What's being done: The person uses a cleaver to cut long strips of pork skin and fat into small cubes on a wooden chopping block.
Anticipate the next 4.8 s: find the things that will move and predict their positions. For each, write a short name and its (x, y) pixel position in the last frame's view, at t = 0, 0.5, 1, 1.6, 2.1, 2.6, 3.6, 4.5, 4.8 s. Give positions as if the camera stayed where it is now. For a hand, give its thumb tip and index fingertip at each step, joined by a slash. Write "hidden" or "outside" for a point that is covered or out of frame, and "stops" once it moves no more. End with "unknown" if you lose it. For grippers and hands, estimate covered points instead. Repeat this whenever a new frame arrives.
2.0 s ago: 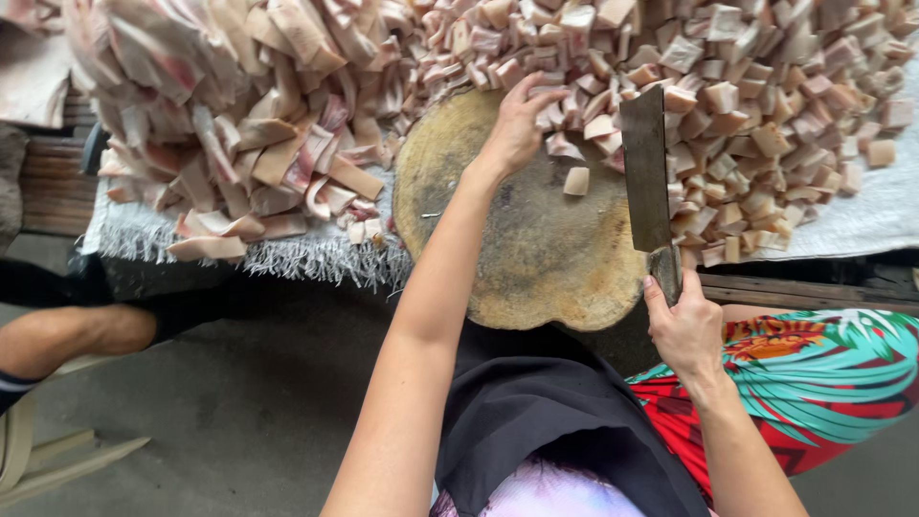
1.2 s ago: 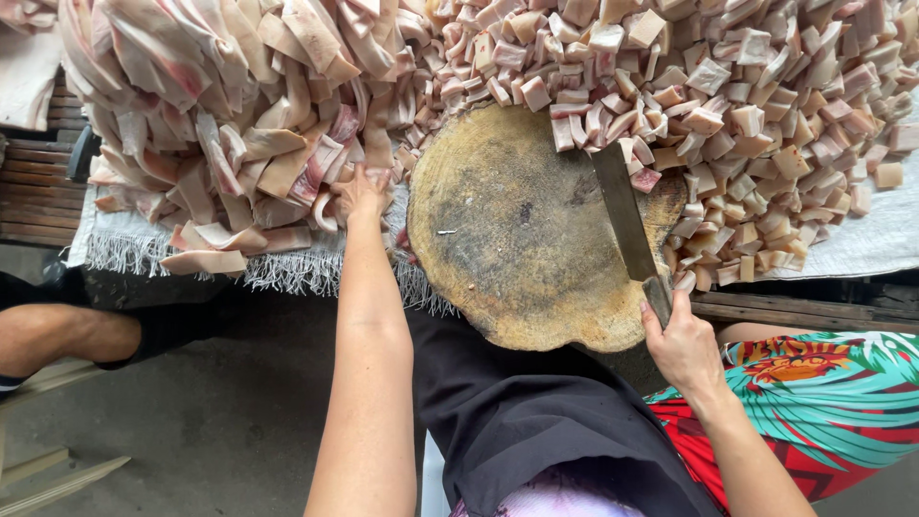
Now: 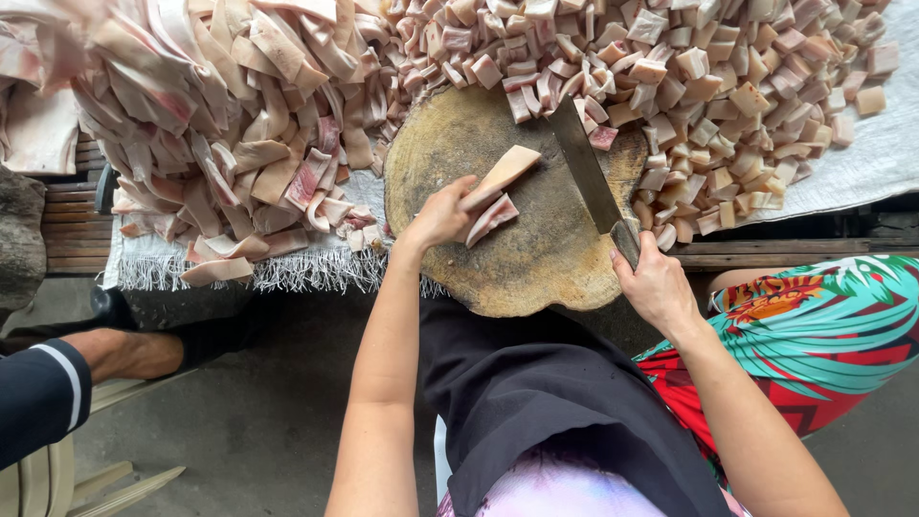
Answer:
steel cleaver: (589, 180) (586, 180) (597, 173) (571, 121) (574, 119) (563, 163) (585, 182) (573, 169) (546, 131)
long white pork skin strip: (500, 177) (436, 171) (432, 179) stops
short pink-streaked pork strip: (492, 220) (492, 220) (540, 194) (547, 188) (542, 190) (541, 194) hidden hidden hidden
short pale pork strip: hidden (469, 208) (469, 208) (469, 208) (469, 208) (469, 208) (533, 189) (542, 192) (538, 198)
left hand: (466, 210)/(480, 165) (429, 205)/(412, 187) (530, 203)/(535, 190) (523, 195)/(520, 196) (525, 194)/(526, 190) (524, 193)/(530, 185) (505, 205)/(518, 197) (511, 201)/(511, 198) (516, 208)/(511, 203)
right hand: (613, 252)/(637, 243) (610, 252)/(636, 243) (616, 251)/(635, 241) (599, 235)/(618, 227) (602, 222)/(624, 210) (594, 239)/(607, 233) (610, 255)/(632, 253) (600, 247)/(618, 244) (582, 238)/(603, 224)

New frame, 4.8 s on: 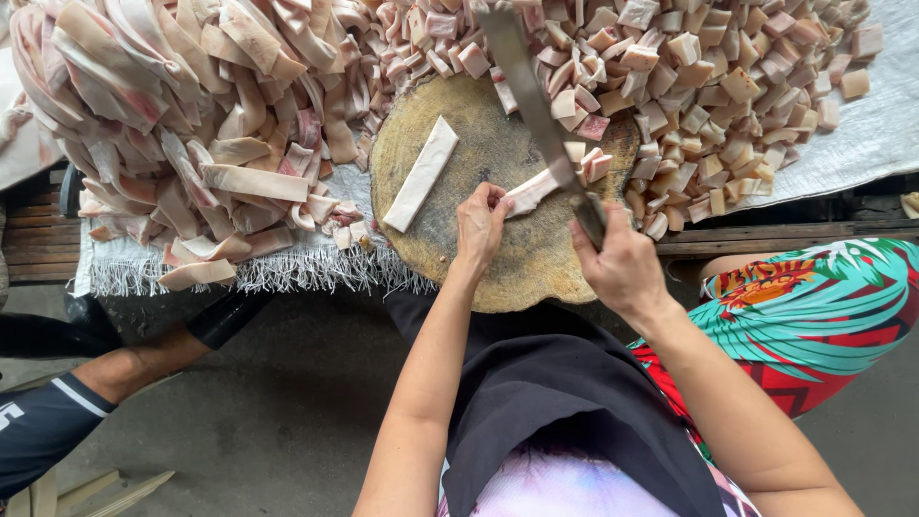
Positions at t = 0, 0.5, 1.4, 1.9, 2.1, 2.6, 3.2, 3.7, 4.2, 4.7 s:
steel cleaver: (538, 122) (560, 112) (549, 161) (584, 177) (581, 172) (573, 171) (519, 168) (540, 111) (568, 112) (530, 165)
long white pork skin strip: (421, 174) (421, 174) (423, 164) (434, 166) (446, 164) (490, 205) (486, 213) (501, 199) (500, 198) (493, 205)
left hand: (509, 201)/(504, 196) (511, 200)/(510, 198) (428, 189)/(423, 180) (438, 195)/(423, 187) (447, 174)/(451, 167) (451, 220)/(447, 213) (448, 230)/(443, 228) (467, 215)/(462, 212) stops
right hand: (577, 231)/(598, 216) (592, 219)/(609, 208) (593, 258)/(607, 245) (614, 253)/(638, 251) (610, 251)/(635, 248) (603, 251)/(623, 247) (559, 239)/(581, 235) (574, 219)/(593, 216) (596, 215)/(615, 210) (568, 241)/(590, 241)

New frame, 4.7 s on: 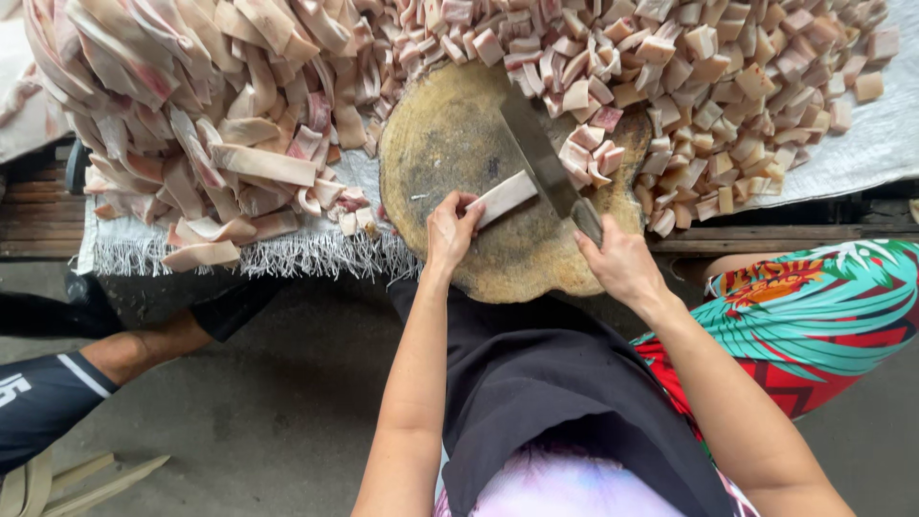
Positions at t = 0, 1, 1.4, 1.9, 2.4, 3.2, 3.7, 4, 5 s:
steel cleaver: (543, 158) (566, 106) (538, 159) (516, 135) (556, 138) (558, 159) (558, 159) (556, 154) (549, 204)
long white pork skin strip: (503, 197) (526, 189) (521, 194) (525, 192) (519, 197) hidden hidden hidden hidden
long flat pinkish pork strip: (264, 164) (264, 164) (264, 164) (264, 164) (264, 164) (264, 164) (247, 134) (221, 109) (425, 162)
left hand: (480, 205)/(476, 202) (509, 193)/(505, 193) (509, 194)/(502, 191) (504, 192)/(501, 182) (512, 195)/(510, 187) (310, 153)/(217, 117) (273, 147)/(213, 114) (238, 129)/(211, 125) (421, 171)/(386, 165)
right hand: (578, 235)/(599, 236) (591, 215)/(610, 203) (574, 233)/(594, 238) (558, 237)/(580, 233) (583, 230)/(595, 233) (585, 234)/(614, 233) (589, 233)/(614, 229) (587, 231)/(613, 230) (591, 269)/(614, 261)

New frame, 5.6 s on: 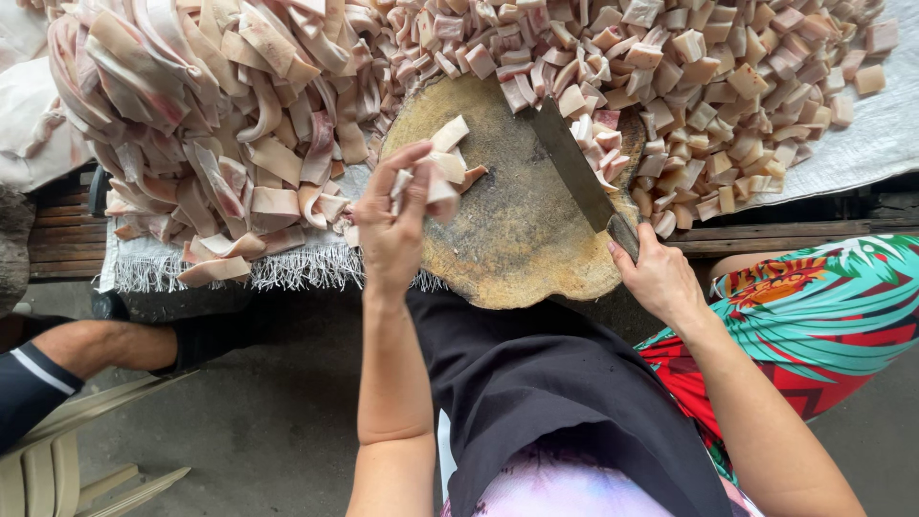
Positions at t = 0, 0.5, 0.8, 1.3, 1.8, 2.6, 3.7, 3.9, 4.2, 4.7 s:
steel cleaver: (577, 175) (578, 175) (561, 121) (567, 157) (538, 174) (545, 177) (556, 161) (551, 119) (517, 187) (562, 157)
long flat pinkish pork strip: (424, 184) (521, 211) (522, 212) (514, 218) (516, 216) (513, 214) (520, 202) (519, 203) (518, 204) (514, 196)
left hand: (427, 170)/(430, 149) (483, 233)/(476, 218) (485, 232)/(480, 224) (483, 232)/(481, 227) (489, 221)/(486, 218) (496, 210)/(494, 209) (507, 200)/(506, 199) (503, 203)/(500, 195) (504, 203)/(497, 197) (487, 190)/(493, 180)
right hand: (611, 245)/(637, 240) (610, 248)/(633, 243) (607, 244)/(627, 228) (601, 232)/(619, 226) (577, 250)/(602, 244) (582, 246)/(608, 248) (587, 239)/(612, 239) (585, 233)/(607, 223) (552, 257)/(576, 251) (594, 259)/(613, 259)

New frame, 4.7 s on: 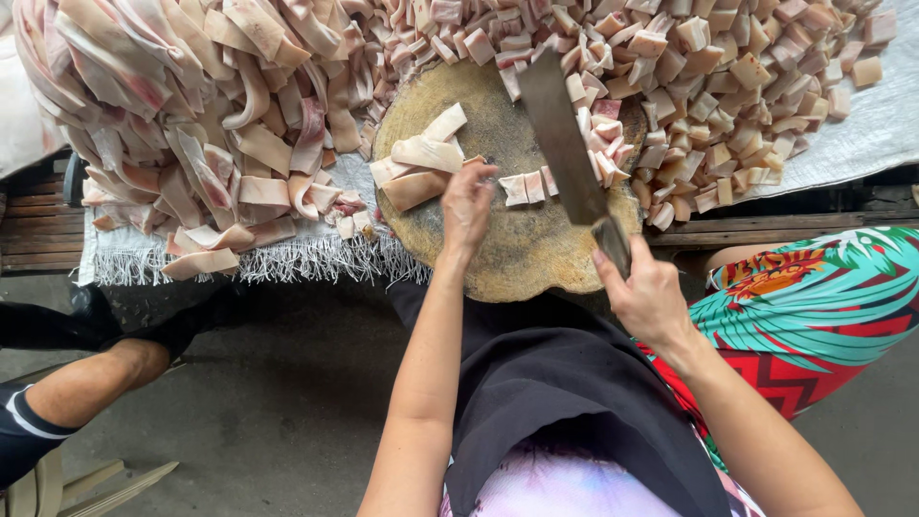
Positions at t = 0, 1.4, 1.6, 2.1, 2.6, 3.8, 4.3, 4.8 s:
steel cleaver: (566, 151) (565, 138) (550, 113) (559, 142) (536, 169) (538, 109) (561, 160) (547, 201)
ragged pale pink pork strip: (427, 154) (520, 193) (520, 195) (520, 186) (519, 194) (514, 185) (507, 187) hidden
left hand: (486, 184)/(493, 173) (496, 200)/(492, 197) (496, 200)/(494, 198) (504, 190)/(501, 187) (502, 191)/(497, 188) (502, 184)/(497, 181) (479, 169)/(467, 148) (440, 187)/(416, 147)
right hand: (597, 257)/(615, 257) (600, 241)/(619, 232) (585, 240)/(608, 222) (593, 239)/(611, 234) (573, 249)/(599, 246) (571, 241)/(593, 221) (592, 254)/(608, 242) (590, 275)/(611, 265)

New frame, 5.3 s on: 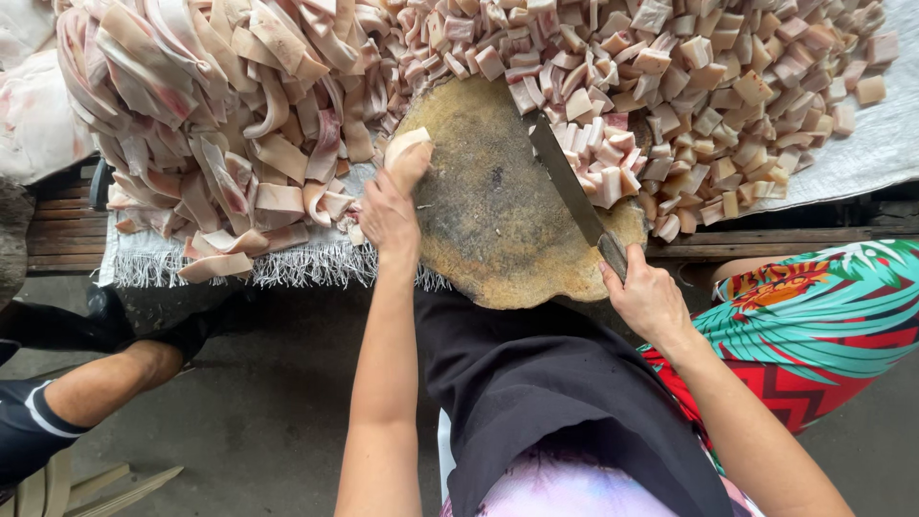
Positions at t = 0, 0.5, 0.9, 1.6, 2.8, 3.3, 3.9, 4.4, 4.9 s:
steel cleaver: (570, 191) (577, 188) (575, 159) (551, 124) (537, 176) (511, 182) (535, 212) (693, 146) (673, 135)
tan pointed pork skin strip: (406, 169) (500, 178) (509, 185) (502, 193) (498, 199) (504, 200) (499, 204) hidden hidden
long cream pork fat strip: (406, 146) (415, 184) stops
short white pork fat strip: (414, 158) (433, 188) stops
bunch of pork fat cubes: (599, 159) (599, 159) (599, 159) (599, 159) (599, 159) (599, 159) (599, 159) (621, 128) outside
left hand: (402, 189)/(386, 176) (494, 193)/(493, 196) (482, 195)/(474, 192) (481, 198)/(479, 190) (492, 195)/(489, 190) (495, 199)/(490, 187) (490, 199)/(490, 194) (618, 211)/(570, 148) (579, 53)/outside
right hand: (602, 265)/(627, 262) (609, 264)/(636, 258) (608, 246)/(626, 240) (586, 222)/(606, 221) (573, 251)/(592, 249) (546, 252)/(571, 243) (575, 285)/(593, 271) (683, 239)/(701, 242) (661, 224)/(680, 221)

